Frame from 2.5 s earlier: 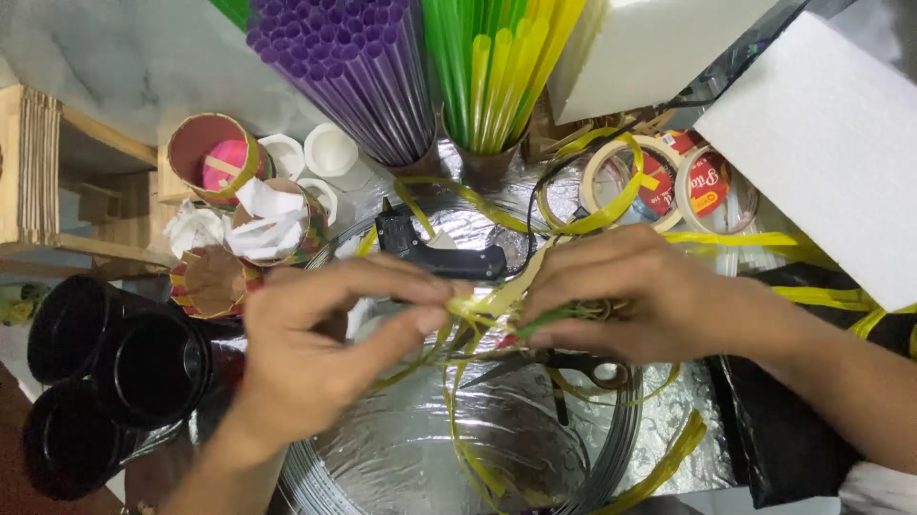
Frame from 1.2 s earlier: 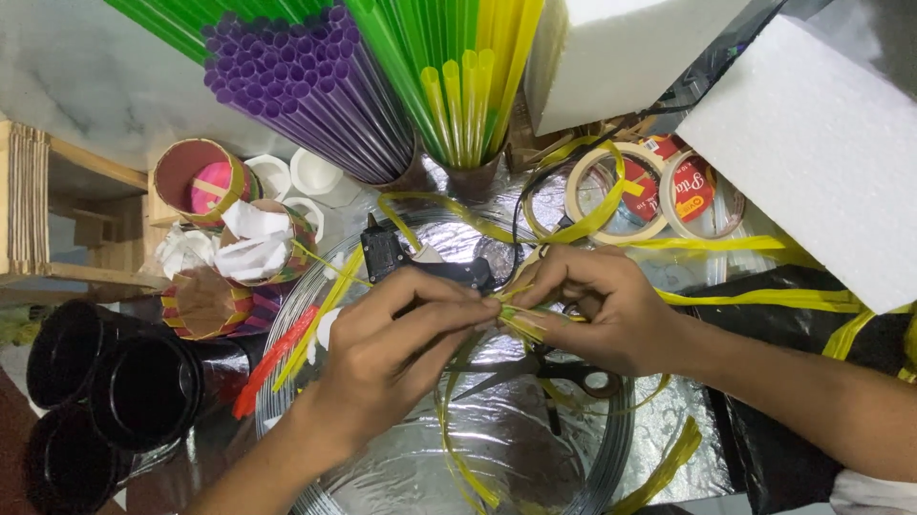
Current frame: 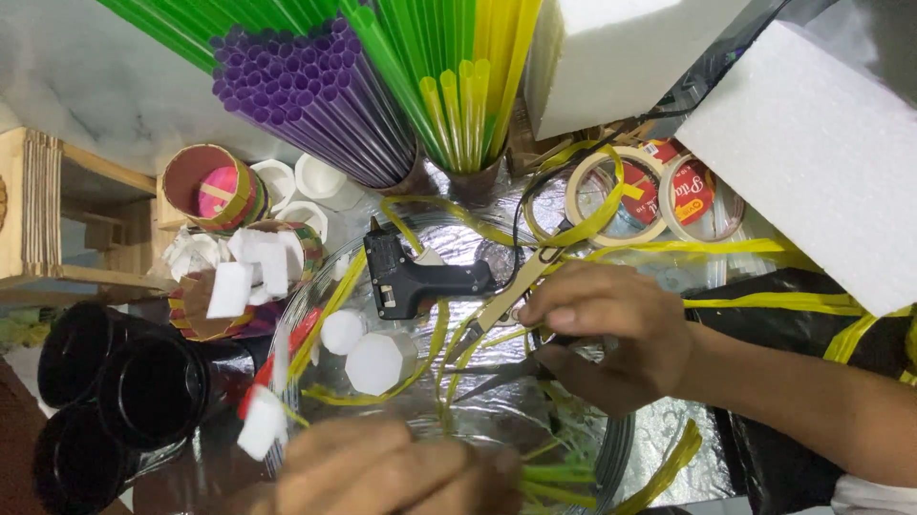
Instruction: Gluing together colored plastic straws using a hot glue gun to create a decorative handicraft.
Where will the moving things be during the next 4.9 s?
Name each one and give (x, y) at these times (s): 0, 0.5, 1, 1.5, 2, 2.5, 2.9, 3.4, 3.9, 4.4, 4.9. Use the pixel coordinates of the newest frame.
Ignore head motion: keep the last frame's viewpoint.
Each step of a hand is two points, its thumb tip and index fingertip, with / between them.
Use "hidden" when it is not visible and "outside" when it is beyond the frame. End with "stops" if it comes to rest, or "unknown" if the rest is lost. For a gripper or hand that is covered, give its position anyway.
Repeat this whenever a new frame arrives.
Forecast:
green and yellow straw flower: (545, 476) (549, 374) (527, 305) (528, 301) (524, 296) (531, 300) (528, 302) (530, 294) (524, 298) (479, 285) (473, 263)
left hand: (502, 424)/(506, 445) (492, 392)/(512, 378) (495, 325)/(516, 319) (493, 318)/(505, 305) (488, 316)/(501, 301) (498, 327)/(506, 306) (499, 320)/(498, 318) (495, 316)/(501, 309) (499, 324)/(505, 321) (454, 304)/(473, 308) (451, 288)/(472, 294)
right hand: (542, 348)/(554, 323) (523, 359)/(520, 325) (528, 331)/(531, 281) (522, 322)/(523, 302) (526, 321)/(532, 285) (526, 325)/(530, 266) (528, 327)/(524, 267) (525, 320)/(527, 259) (522, 323)/(526, 267) (516, 318)/(520, 254) (501, 328)/(488, 316)

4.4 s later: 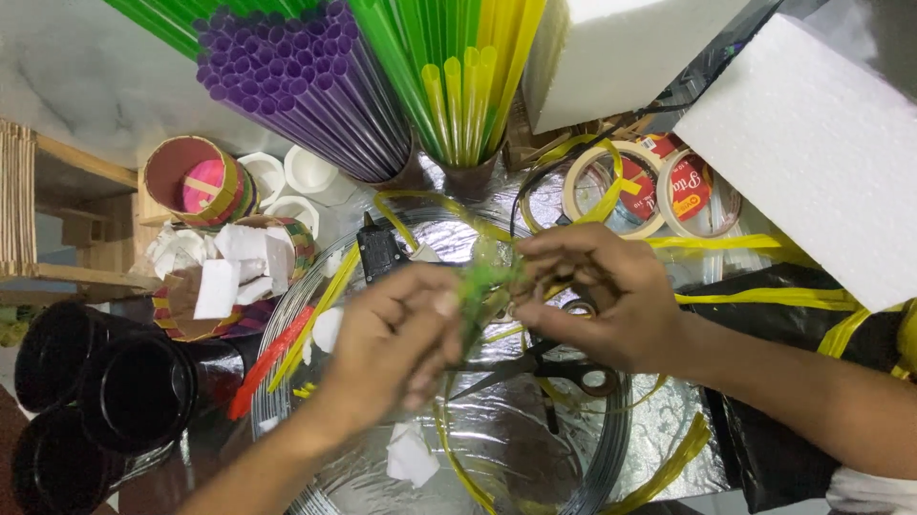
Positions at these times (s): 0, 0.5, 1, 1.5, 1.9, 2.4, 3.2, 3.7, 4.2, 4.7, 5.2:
green and yellow straw flower: (479, 283) (473, 261) (469, 256) (387, 250) (312, 239) (464, 251) (478, 263) stops
black hot glue gun: (385, 256) (385, 256) (385, 256) (385, 256) (409, 296) (557, 348) (552, 304) (559, 303) stops
left hand: (454, 302)/(473, 306) (451, 287)/(471, 293) (445, 284)/(467, 284) (364, 288)/(380, 278) (286, 281)/(306, 267) (442, 281)/(453, 277) (454, 287)/(461, 284) (450, 281)/(465, 285) (457, 279)/(467, 311) (455, 275)/(459, 313) (456, 274)/(456, 320)
right hand: (517, 317)/(521, 252) (502, 327)/(488, 315) (494, 308)/(489, 297) (440, 302)/(420, 274) (462, 301)/(432, 288) (550, 360)/(566, 331) (573, 332)/(572, 299) (568, 333)/(572, 295) (561, 324)/(570, 298) (559, 323)/(573, 299) (565, 328)/(574, 298)

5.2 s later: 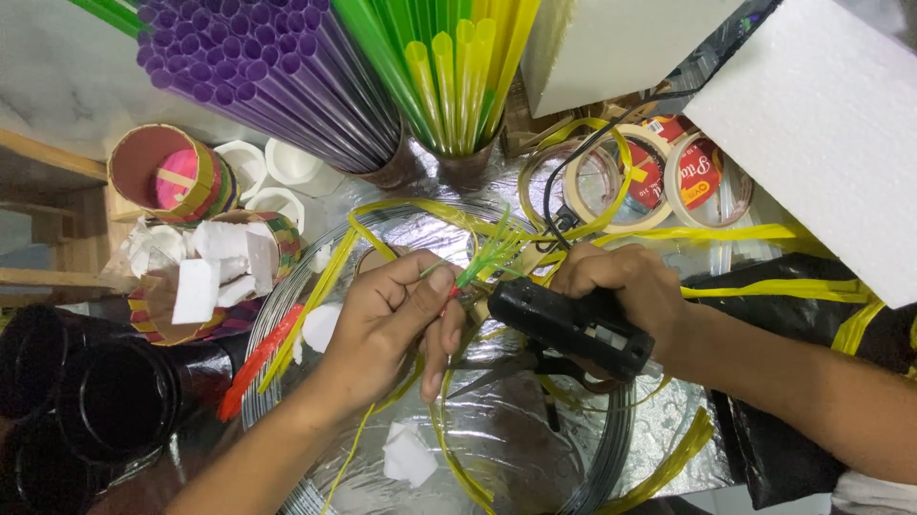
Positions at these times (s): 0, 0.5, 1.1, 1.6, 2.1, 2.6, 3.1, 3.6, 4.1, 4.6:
green and yellow straw flower: (479, 265) (479, 265) (481, 263) (479, 260) (477, 261) (476, 259) (427, 233) (322, 279) (380, 272) (477, 297)
black hot glue gun: (572, 325) (572, 323) (573, 323) (576, 319) (573, 321) (576, 319) (574, 343) (391, 349) (407, 308) (357, 285)
left hand: (452, 276)/(453, 324) (450, 276)/(453, 321) (453, 277)/(458, 314) (452, 278)/(460, 304) (448, 275)/(463, 310) (439, 268)/(474, 292) (393, 263)/(420, 266) (291, 305)/(311, 317) (352, 309)/(371, 310) (444, 310)/(459, 345)
right hand: (568, 331)/(578, 299) (569, 332)/(579, 296) (570, 334)/(579, 295) (574, 328)/(581, 289) (565, 320)/(575, 291) (552, 301)/(574, 286) (548, 346)/(579, 319) (441, 334)/(411, 319) (424, 323)/(387, 279) (489, 320)/(466, 287)

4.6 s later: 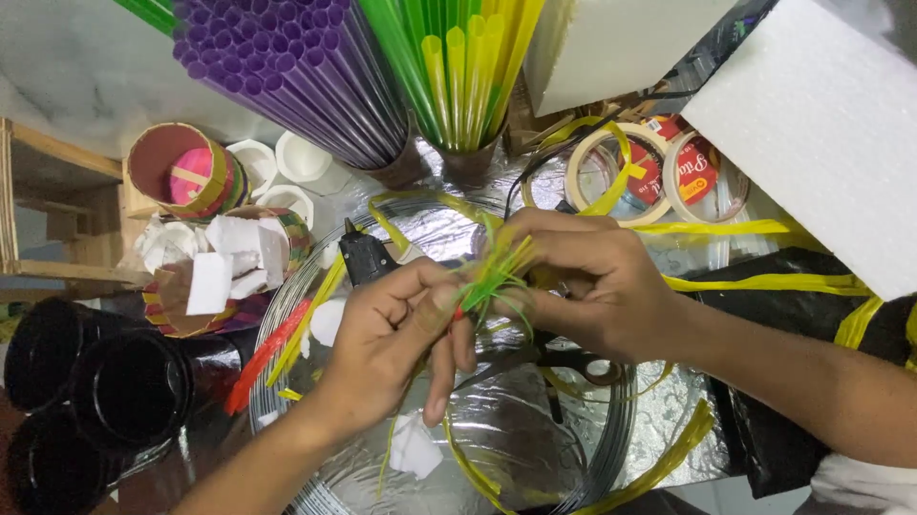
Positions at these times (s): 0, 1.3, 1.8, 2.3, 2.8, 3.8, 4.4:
green and yellow straw flower: (484, 283) (501, 280) (504, 273) (507, 271) (508, 278) (502, 287) (514, 297)
left hand: (453, 296)/(468, 330) (471, 295)/(478, 315) (477, 303)/(479, 313) (480, 305)/(477, 318) (484, 313)/(477, 320) (486, 312)/(472, 309) (483, 325)/(475, 325)
right hand: (497, 304)/(474, 273) (496, 305)/(489, 281) (502, 295)/(484, 263) (497, 303)/(484, 271) (500, 308)/(480, 273) (495, 314)/(481, 284) (506, 315)/(487, 294)

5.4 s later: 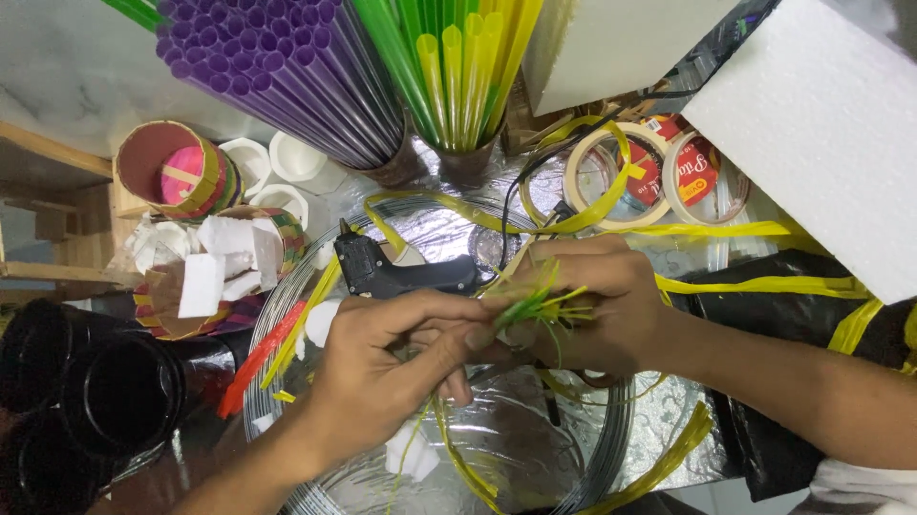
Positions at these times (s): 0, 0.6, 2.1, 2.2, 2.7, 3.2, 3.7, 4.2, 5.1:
green and yellow straw flower: (524, 306) (518, 291) (507, 279) (510, 280) (505, 269) (387, 225) (394, 236) (264, 241) (450, 230)
black hot glue gun: (384, 273) (384, 273) (384, 273) (384, 273) (384, 273) (384, 273) (384, 273) (389, 321) (534, 279)
left hand: (479, 333)/(497, 320) (478, 326)/(485, 292) (478, 316)/(497, 299) (477, 317)/(499, 299) (475, 313)/(489, 278) (373, 276)/(385, 245) (371, 282)/(383, 251) (261, 293)/(258, 255) (423, 272)/(438, 244)
right hand: (507, 339)/(500, 302) (518, 318)/(491, 275) (507, 302)/(506, 286) (510, 304)/(510, 290) (514, 327)/(525, 301) (517, 286)/(514, 305) (427, 302)/(408, 258) (511, 310)/(398, 260) (542, 272)/(524, 269)

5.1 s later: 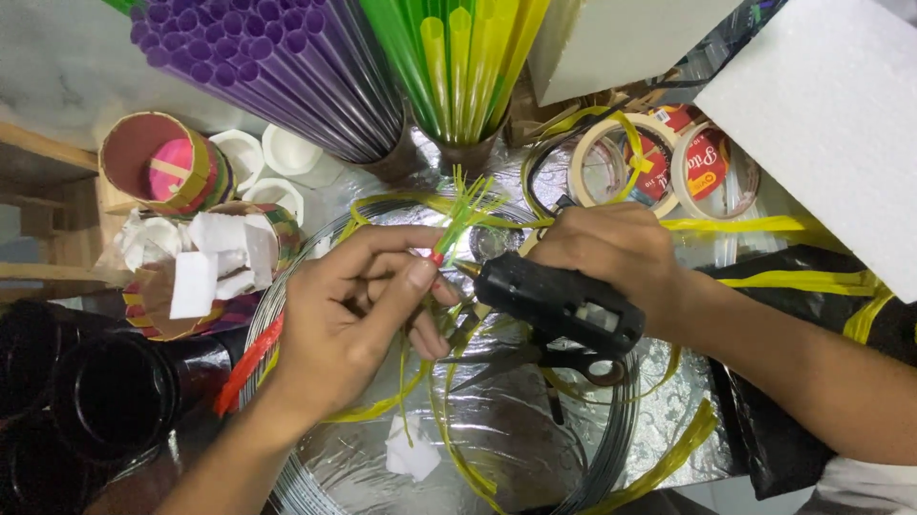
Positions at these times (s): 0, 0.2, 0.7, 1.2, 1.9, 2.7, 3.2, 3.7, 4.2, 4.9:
green and yellow straw flower: (454, 229) (421, 218) (462, 242) (472, 244) (477, 236) (476, 235) (473, 233) (468, 228) (380, 207) (370, 243)
black hot glue gun: (559, 302) (565, 308) (568, 302) (567, 302) (564, 284) (568, 278) (569, 278) (581, 289) (527, 324) (403, 284)
left hand: (426, 273)/(441, 244) (396, 266)/(410, 233) (435, 288)/(448, 254) (450, 295)/(455, 255) (456, 290)/(460, 252) (455, 288)/(457, 253) (453, 287)/(457, 250) (446, 282)/(447, 246) (361, 265)/(362, 240) (347, 304)/(350, 275)
right hand: (550, 273)/(530, 269) (556, 271)/(537, 268) (549, 272)/(534, 265) (557, 274)/(539, 265) (554, 287)/(537, 264) (557, 287)/(545, 267) (560, 292)/(545, 270) (576, 294)/(553, 268) (508, 310)/(507, 288) (426, 303)/(398, 239)

